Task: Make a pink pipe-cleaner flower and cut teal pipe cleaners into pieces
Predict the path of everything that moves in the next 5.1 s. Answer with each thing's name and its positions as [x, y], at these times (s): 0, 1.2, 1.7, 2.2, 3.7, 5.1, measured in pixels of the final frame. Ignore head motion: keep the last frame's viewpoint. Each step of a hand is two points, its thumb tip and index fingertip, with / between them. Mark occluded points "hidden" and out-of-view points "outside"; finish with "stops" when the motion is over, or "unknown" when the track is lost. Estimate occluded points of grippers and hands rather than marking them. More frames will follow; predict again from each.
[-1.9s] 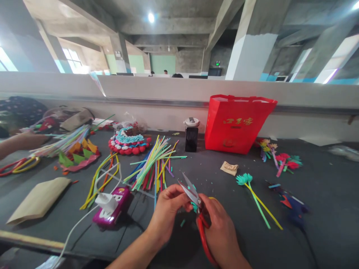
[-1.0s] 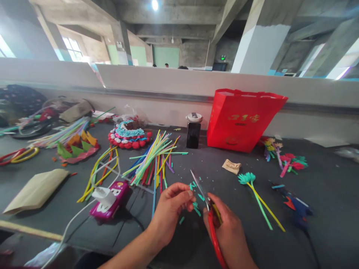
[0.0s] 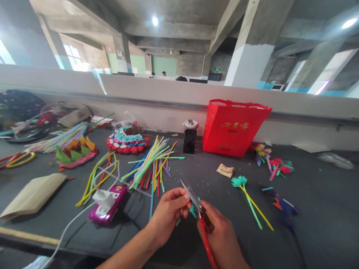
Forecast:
red and yellow scissors: [201, 214] [208, 212] [216, 203] [214, 205] [202, 217] [216, 208]
short teal pipe cleaner: [189, 197] [195, 198] [202, 211] [201, 208] [189, 192] hidden
left hand: [194, 197]/[191, 202] [197, 200]/[194, 204] [203, 210]/[202, 215] [204, 212]/[201, 215] [190, 195]/[189, 197] [177, 168]/[177, 171]
right hand: [205, 219]/[196, 204] [205, 210]/[204, 197] [206, 205]/[204, 191] [205, 205]/[205, 192] [201, 216]/[197, 203] [208, 205]/[205, 196]

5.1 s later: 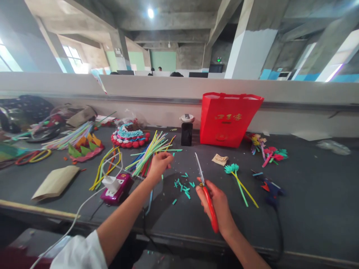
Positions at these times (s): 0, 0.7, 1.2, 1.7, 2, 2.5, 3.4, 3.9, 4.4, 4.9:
red and yellow scissors: [205, 189] [187, 196] [188, 198] [188, 197] [188, 197] [188, 197] [204, 184] [202, 185] [190, 195] [189, 197]
short teal pipe cleaner: [172, 155] [176, 175] [179, 175] [180, 176] [180, 176] [181, 178] [190, 188] [190, 189] [177, 175] [178, 175]
left hand: [173, 158]/[173, 161] [178, 177]/[177, 180] [181, 179]/[179, 182] [181, 179]/[179, 181] [181, 180]/[180, 182] [183, 181]/[181, 183] [190, 188]/[189, 191] [192, 193]/[190, 195] [180, 178]/[177, 182] [181, 180]/[179, 184]
right hand: [198, 187]/[197, 180] [186, 196]/[185, 179] [186, 199]/[182, 185] [185, 200]/[180, 188] [186, 201]/[182, 184] [186, 200]/[181, 187] [193, 184]/[196, 173] [191, 186]/[194, 174] [189, 197]/[186, 182] [187, 199]/[185, 185]

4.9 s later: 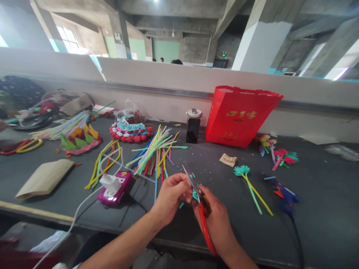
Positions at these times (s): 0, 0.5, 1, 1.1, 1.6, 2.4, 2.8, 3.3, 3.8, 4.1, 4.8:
red and yellow scissors: [200, 201] [199, 201] [200, 203] [201, 203] [218, 191] [216, 189] [207, 195] [200, 200] [200, 200] [204, 199] [203, 203]
short teal pipe cleaner: [190, 178] [190, 178] [192, 180] [194, 183] [200, 192] [202, 194] [191, 179] [189, 178] [189, 179] [188, 176] [191, 179]
left hand: [194, 184]/[191, 188] [194, 184]/[190, 188] [196, 185]/[193, 188] [197, 187]/[194, 189] [203, 199]/[200, 199] [201, 197]/[202, 201] [195, 183]/[192, 187] [193, 181]/[191, 186] [194, 181]/[190, 186] [191, 179]/[189, 183] [194, 183]/[190, 188]
right hand: [196, 203]/[194, 187] [195, 203]/[192, 189] [196, 205]/[190, 190] [197, 204]/[191, 189] [204, 191]/[205, 174] [204, 189]/[206, 177] [200, 193]/[200, 180] [198, 202]/[195, 184] [198, 203]/[194, 186] [199, 198]/[196, 187] [199, 202]/[195, 188]

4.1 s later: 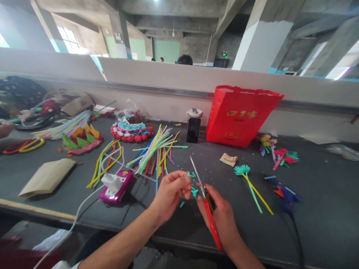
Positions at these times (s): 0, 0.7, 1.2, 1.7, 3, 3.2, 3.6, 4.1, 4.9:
red and yellow scissors: [205, 198] [203, 202] [204, 203] [210, 198] [234, 193] [230, 191] [223, 191] [225, 186] [218, 182]
short teal pipe cleaner: hidden hidden hidden hidden hidden hidden [193, 152] [203, 190] [198, 191]
right hand: [199, 197]/[196, 186] [199, 201]/[196, 187] [200, 204]/[195, 190] [204, 197]/[203, 188] [220, 193]/[218, 187] [218, 193]/[215, 187] [215, 195]/[211, 186] [208, 187]/[210, 177] [206, 183]/[207, 174]

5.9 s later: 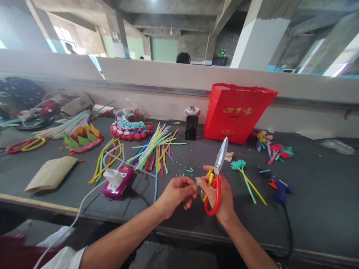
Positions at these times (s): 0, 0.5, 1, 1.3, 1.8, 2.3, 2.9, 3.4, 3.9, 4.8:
red and yellow scissors: [215, 176] [214, 179] [202, 188] [197, 194] [194, 193] [195, 194] [213, 181] [214, 181] [215, 182] [197, 197]
short teal pipe cleaner: [196, 182] [197, 182] [187, 172] [185, 171] [186, 172] [188, 174] [196, 183] [199, 186] [199, 187] [187, 174]
left hand: [201, 187]/[195, 190] [198, 192]/[196, 191] [188, 176]/[186, 179] [188, 174]/[186, 178] [189, 176]/[187, 178] [188, 175]/[187, 178] [195, 190]/[194, 189] [199, 194]/[197, 194] [201, 191]/[197, 191] [190, 177]/[188, 181]
right hand: [200, 177]/[204, 170] [200, 181]/[203, 171] [199, 188]/[201, 171] [195, 196]/[194, 179] [194, 196]/[193, 181] [193, 196]/[191, 181] [200, 184]/[203, 171] [200, 183]/[204, 171] [202, 185]/[205, 173] [196, 200]/[194, 182]

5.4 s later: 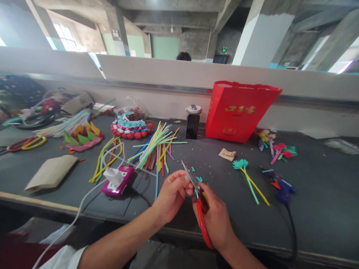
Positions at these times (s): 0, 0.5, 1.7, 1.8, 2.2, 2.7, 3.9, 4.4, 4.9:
red and yellow scissors: [198, 197] [202, 197] [214, 181] [214, 182] [200, 199] [199, 198] [201, 199] [201, 200] [215, 185]
short teal pipe cleaner: [188, 175] [188, 174] [199, 186] [199, 186] [188, 174] [188, 174] [190, 175] [189, 175] [192, 179]
left hand: [191, 177]/[189, 179] [190, 176]/[188, 179] [204, 191]/[200, 193] [202, 190]/[198, 192] [191, 177]/[188, 180] [193, 179]/[190, 182] [192, 178]/[189, 180] [193, 180]/[190, 183] [194, 181]/[191, 184]
right hand: [197, 200]/[194, 184] [197, 195]/[194, 185] [202, 184]/[203, 172] [202, 183]/[203, 171] [198, 198]/[196, 182] [199, 201]/[196, 184] [198, 199]/[195, 187] [197, 200]/[195, 188] [213, 187]/[213, 180]

